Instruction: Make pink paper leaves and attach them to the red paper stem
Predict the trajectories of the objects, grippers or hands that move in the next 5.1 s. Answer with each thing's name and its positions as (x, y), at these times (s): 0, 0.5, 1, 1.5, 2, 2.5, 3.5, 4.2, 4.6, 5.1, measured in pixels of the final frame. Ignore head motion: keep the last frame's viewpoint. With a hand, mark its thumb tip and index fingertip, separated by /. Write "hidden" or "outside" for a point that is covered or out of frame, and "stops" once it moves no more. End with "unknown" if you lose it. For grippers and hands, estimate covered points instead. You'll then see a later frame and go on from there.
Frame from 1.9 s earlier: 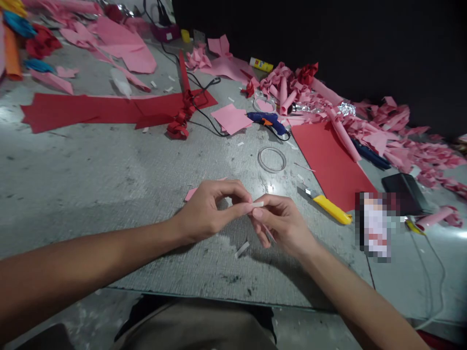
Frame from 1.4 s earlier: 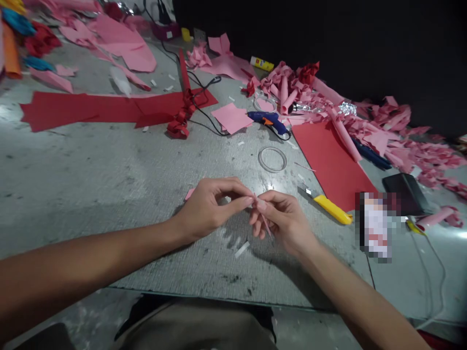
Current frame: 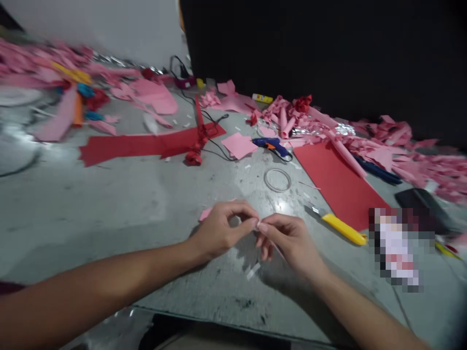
thin pink paper stalk: (267, 238) (271, 241) (273, 240) (271, 238) (270, 229) (273, 233) (271, 227) (274, 225) (282, 216) (277, 227)
small white tape backing strip: hidden hidden hidden hidden (259, 218) (257, 216) (258, 216) (256, 212) (245, 205) (232, 195)
left hand: (258, 220)/(259, 228) (259, 219)/(260, 227) (261, 219)/(264, 225) (261, 219)/(262, 223) (259, 218)/(262, 222) (259, 217)/(259, 222) (259, 217)/(259, 221) (258, 216)/(255, 223) (257, 213)/(256, 212) (251, 198)/(251, 189)
right hand: (257, 223)/(255, 232) (260, 218)/(256, 229) (263, 218)/(260, 231) (261, 216)/(259, 230) (258, 228)/(264, 225) (265, 217)/(261, 227) (266, 214)/(267, 224) (270, 212)/(270, 223) (282, 201)/(274, 214) (271, 209)/(264, 222)

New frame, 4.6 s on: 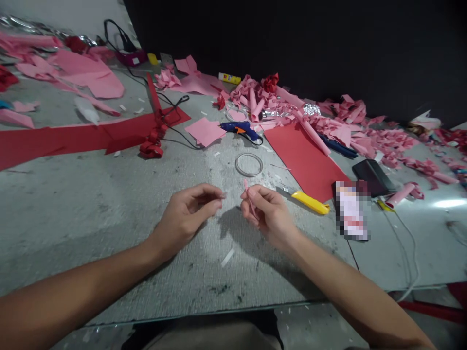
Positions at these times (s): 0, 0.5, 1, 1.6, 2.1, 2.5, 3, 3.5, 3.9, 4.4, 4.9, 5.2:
thin pink paper stalk: (250, 201) (246, 212) (237, 217) (246, 202) (252, 186) (235, 197) (226, 207) (225, 210) (225, 214) (227, 214) (226, 211) (226, 210)
pointed pink paper leaf: (164, 212) (164, 212) (164, 212) (164, 212) (188, 186) (199, 176) (206, 187) (206, 189) (207, 197) (211, 196) (208, 193) (206, 194)
small white tape backing strip: (218, 195) (203, 187) (187, 179) stops
left hand: (225, 202)/(224, 201) (217, 187)/(217, 178) (228, 203)/(230, 202) (187, 166)/(186, 172) (202, 191)/(193, 189) (208, 170)/(198, 174) (208, 177)/(201, 189) (208, 181)/(202, 190) (204, 187)/(202, 193) (208, 191)/(207, 196) (220, 205)/(218, 202) (219, 204)/(215, 210)
right hand: (247, 186)/(244, 200) (238, 196)/(234, 209) (227, 205)/(230, 220) (240, 197)/(239, 202) (256, 181)/(250, 188) (237, 201)/(228, 205) (229, 213)/(222, 221) (230, 214)/(222, 221) (233, 221)/(222, 224) (232, 220)/(223, 223) (231, 216)/(222, 219) (229, 213)/(220, 218)

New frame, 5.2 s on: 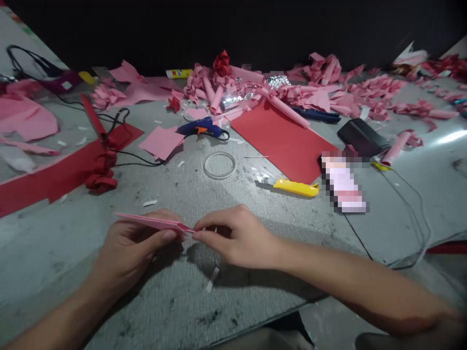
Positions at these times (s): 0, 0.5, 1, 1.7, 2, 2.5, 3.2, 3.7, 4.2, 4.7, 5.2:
thin pink paper stalk: (190, 231) (190, 233) (193, 233) (191, 237) (191, 236) (193, 239) (184, 243) (183, 246) (188, 240) (191, 222) (208, 233)
pointed pink paper leaf: (157, 223) (158, 219) (160, 221) (159, 224) (158, 225) (155, 225) (138, 242) (138, 242) (138, 235) (145, 219) (176, 227)
left hand: (180, 228)/(180, 235) (180, 227)/(178, 230) (177, 226)/(180, 230) (178, 231)/(181, 237) (177, 230)/(179, 236) (173, 231)/(175, 239) (152, 245)/(152, 235) (145, 251)/(157, 240) (153, 245)/(165, 237) (167, 220)/(170, 227) (190, 238)/(195, 238)
right hand: (193, 236)/(187, 242) (192, 236)/(186, 241) (196, 237)/(188, 246) (195, 241)/(189, 250) (194, 240)/(189, 250) (192, 244)/(187, 252) (213, 241)/(206, 259) (210, 253)/(191, 243) (210, 244)/(204, 247) (203, 234)/(205, 231) (185, 247)/(192, 249)

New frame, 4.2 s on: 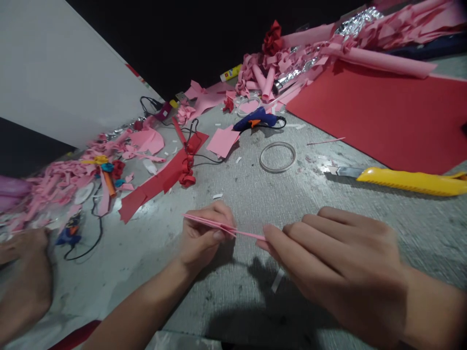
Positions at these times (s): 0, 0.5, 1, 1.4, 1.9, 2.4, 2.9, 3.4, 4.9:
thin pink paper stalk: (252, 235) (252, 217) (267, 231) (302, 261) (294, 236) (288, 220) stops
pointed pink paper leaf: (212, 224) (215, 210) (237, 221) (233, 227) (257, 236) (254, 227) (244, 229) stops
left hand: (223, 235)/(232, 229) (232, 212)/(235, 219) (253, 232)/(257, 232) (212, 211)/(213, 219) (259, 239)/(260, 234) (259, 231)/(252, 226) (237, 199)/(241, 198) (230, 148)/(224, 138) (229, 125)/(222, 112)
right hand: (277, 246)/(269, 246) (267, 231)/(268, 228) (249, 241)/(255, 243) (251, 241)/(269, 247) (261, 236)/(285, 244) (286, 141)/(284, 140) unknown

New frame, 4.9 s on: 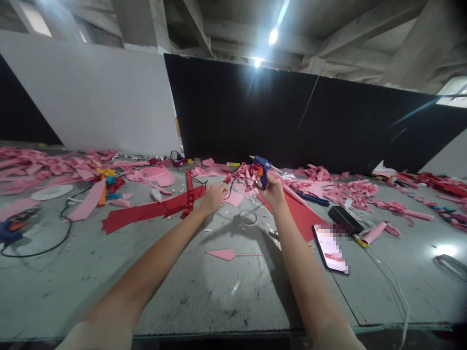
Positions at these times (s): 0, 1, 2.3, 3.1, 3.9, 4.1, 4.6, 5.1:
blue hot glue gun: hidden (271, 148) (257, 210) (254, 211) stops
left hand: (230, 193)/(228, 186) (211, 216)/(213, 220) (216, 232)/(217, 235) stops

